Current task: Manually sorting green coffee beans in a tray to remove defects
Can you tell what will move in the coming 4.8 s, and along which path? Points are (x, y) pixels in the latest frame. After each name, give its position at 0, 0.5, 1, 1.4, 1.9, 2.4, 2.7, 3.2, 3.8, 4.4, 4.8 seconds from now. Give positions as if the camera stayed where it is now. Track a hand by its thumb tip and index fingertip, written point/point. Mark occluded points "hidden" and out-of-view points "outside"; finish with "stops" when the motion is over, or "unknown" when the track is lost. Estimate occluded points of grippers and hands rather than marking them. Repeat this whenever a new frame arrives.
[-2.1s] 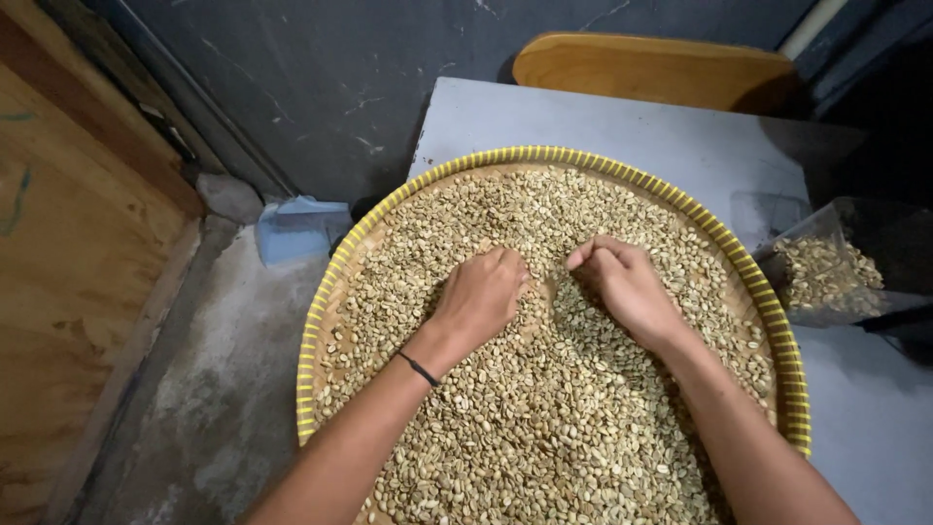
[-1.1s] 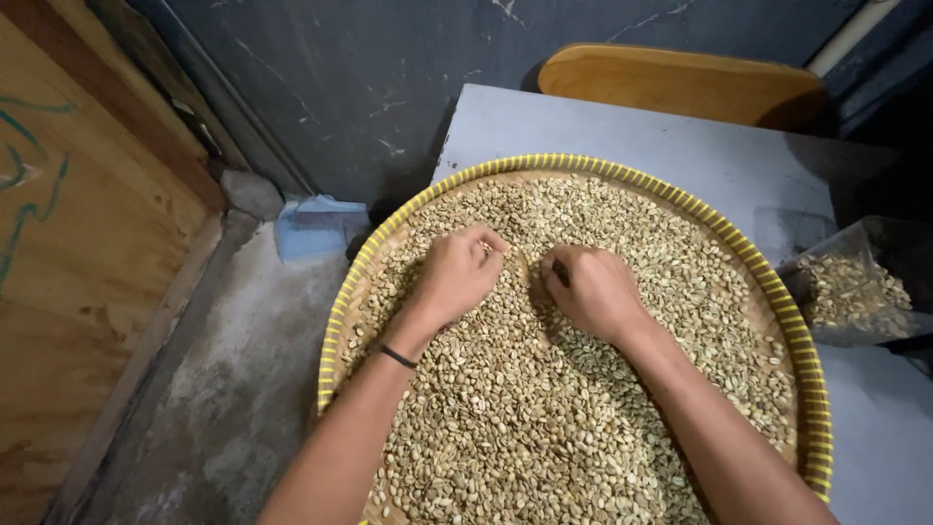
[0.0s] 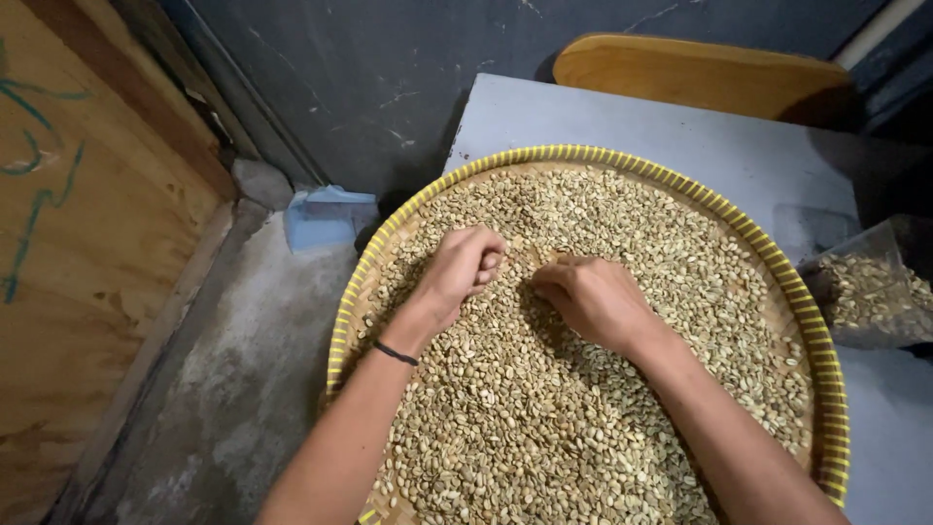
small handful of defective coffee beans: hidden hidden hidden hidden hidden hidden hidden hidden hidden (496, 284) (538, 286)
left hand: (500, 244)/(502, 255) (522, 285)/(531, 280) (523, 270)/(521, 276) (515, 245)/(519, 262) (520, 301)/(524, 301) (511, 257)/(519, 271) (520, 321)/(531, 307) (501, 253)/(502, 272) (522, 327)/(528, 330) (518, 259)/(522, 275) (521, 265)/(522, 292)
right hand: (541, 293)/(537, 292) (603, 258)/(587, 263) (553, 297)/(547, 288) (557, 294)/(563, 290) (583, 274)/(548, 273) (549, 297)/(540, 289) (564, 288)/(559, 283) (555, 315)/(547, 311) (585, 292)/(567, 306) (562, 328)/(562, 333) (588, 280)/(581, 275)

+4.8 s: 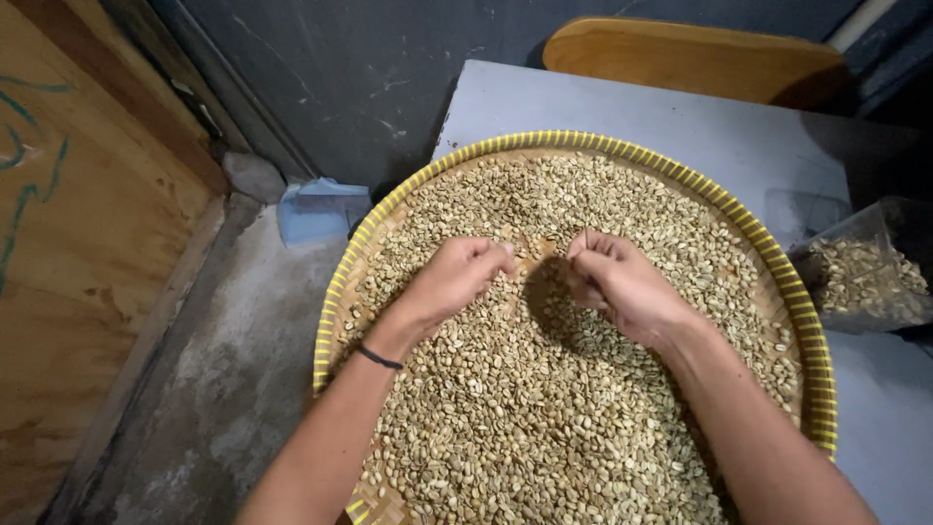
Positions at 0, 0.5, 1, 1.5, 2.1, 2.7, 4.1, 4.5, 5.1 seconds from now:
small handful of defective coffee beans: (521, 273) (579, 275) (541, 282) hidden hidden hidden hidden hidden hidden
left hand: (504, 253)/(505, 280) (582, 241)/(602, 250) (524, 252)/(516, 208) (480, 407)/(457, 342) (516, 370)/(497, 303) (494, 280)/(471, 235) (490, 379)/(486, 326) (520, 407)/(522, 403) (513, 362)/(518, 360)
right hand: (572, 268)/(566, 263) (566, 236)/(541, 256) (525, 245)/(546, 287) (638, 170)/(654, 227) (665, 298)/(631, 278) (476, 419)/(476, 327) (664, 369)/(646, 343) (618, 379)/(611, 366) (556, 363)/(552, 354)

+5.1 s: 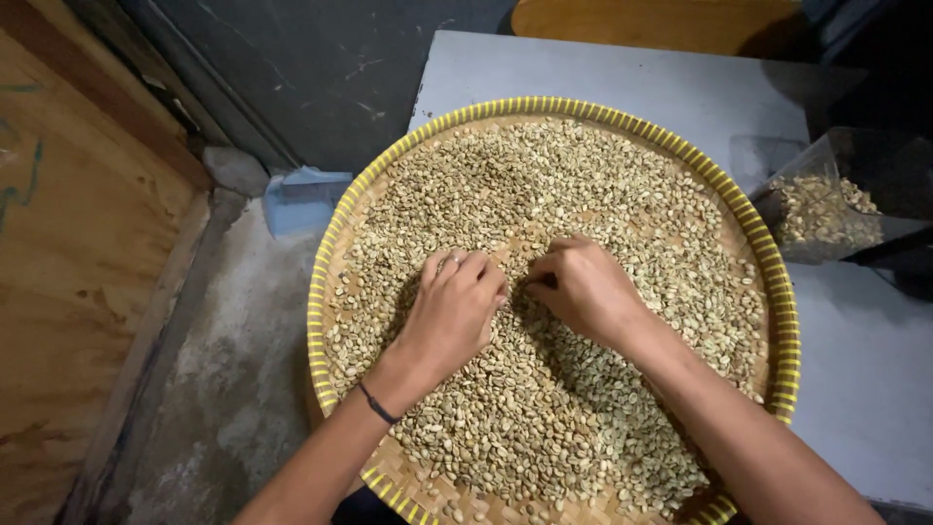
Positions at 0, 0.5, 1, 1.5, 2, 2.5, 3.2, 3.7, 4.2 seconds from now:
left hand: (497, 296)/(501, 295) (523, 305)/(524, 303) (518, 301)/(509, 299) (511, 295)/(507, 294) (503, 239)/(504, 256) (528, 222)/(532, 234) (520, 266)/(524, 251) (512, 258)/(520, 258) (506, 256)/(505, 256)
right hand: (537, 299)/(533, 291) (572, 261)/(571, 256) (531, 258)/(524, 249) (538, 244)/(532, 242) (580, 228)/(591, 225) (564, 263)/(558, 255) (570, 255)/(551, 247) (563, 259)/(549, 246) (533, 245)/(523, 238)

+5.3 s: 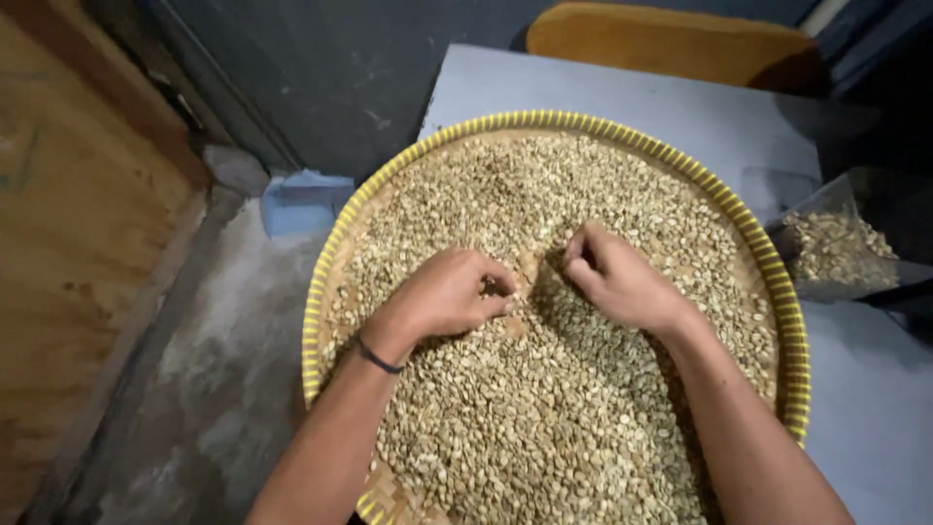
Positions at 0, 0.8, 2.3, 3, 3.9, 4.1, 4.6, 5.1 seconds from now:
left hand: (499, 320)/(506, 312) (496, 325)/(509, 320) (497, 304)/(512, 294) (499, 309)/(496, 314) (502, 299)/(511, 292) (492, 304)/(492, 305) (485, 254)/(484, 277) (486, 272)/(504, 276)
right hand: (574, 274)/(574, 272) (581, 258)/(579, 266) (540, 326)/(524, 316) (593, 277)/(586, 270) (580, 279)/(581, 268) (561, 291)/(548, 275) (521, 286)/(515, 275) (550, 257)/(545, 262)

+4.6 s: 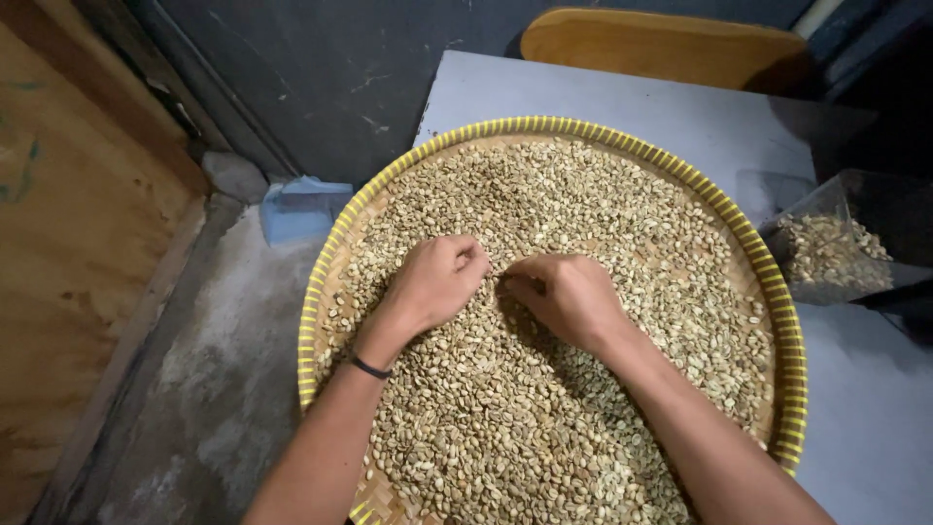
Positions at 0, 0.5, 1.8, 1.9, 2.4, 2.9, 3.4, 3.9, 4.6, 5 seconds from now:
left hand: (478, 260)/(478, 282) (479, 278)/(497, 282) (508, 286)/(512, 285) (512, 290)/(509, 291) (477, 226)/(475, 239) (491, 266)/(496, 272) (487, 271)/(486, 276) (503, 299)/(515, 296) (507, 304)/(515, 302) (510, 297)/(508, 299)
right hand: (515, 291)/(509, 281) (543, 262)/(538, 267) (532, 274)/(519, 266) (531, 274)/(517, 269) (534, 281)/(525, 278) (529, 294)/(526, 292) (533, 281)/(522, 285) (556, 263)/(549, 278) (573, 276)/(555, 276) (535, 301)/(529, 295)

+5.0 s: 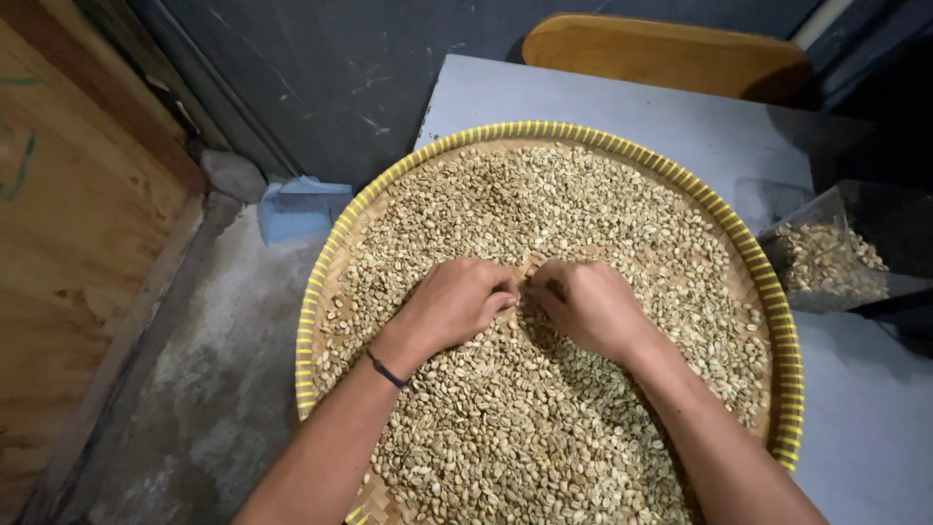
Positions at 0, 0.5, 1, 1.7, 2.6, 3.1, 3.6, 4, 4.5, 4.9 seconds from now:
left hand: (510, 303)/(509, 305) (487, 265)/(495, 253) (511, 284)/(524, 281) (504, 275)/(507, 256) (488, 283)/(501, 271) (485, 281)/(497, 275) (486, 273)/(485, 279) (468, 229)/(469, 240) (491, 287)/(497, 290) (494, 270)/(494, 279)
right hand: (535, 308)/(530, 301) (591, 256)/(582, 252) (539, 261)/(540, 227) (572, 272)/(573, 268) (535, 270)/(519, 261) (528, 283)/(525, 279) (541, 254)/(528, 261) (505, 292)/(507, 288) (557, 254)/(550, 244) (530, 285)/(517, 282)

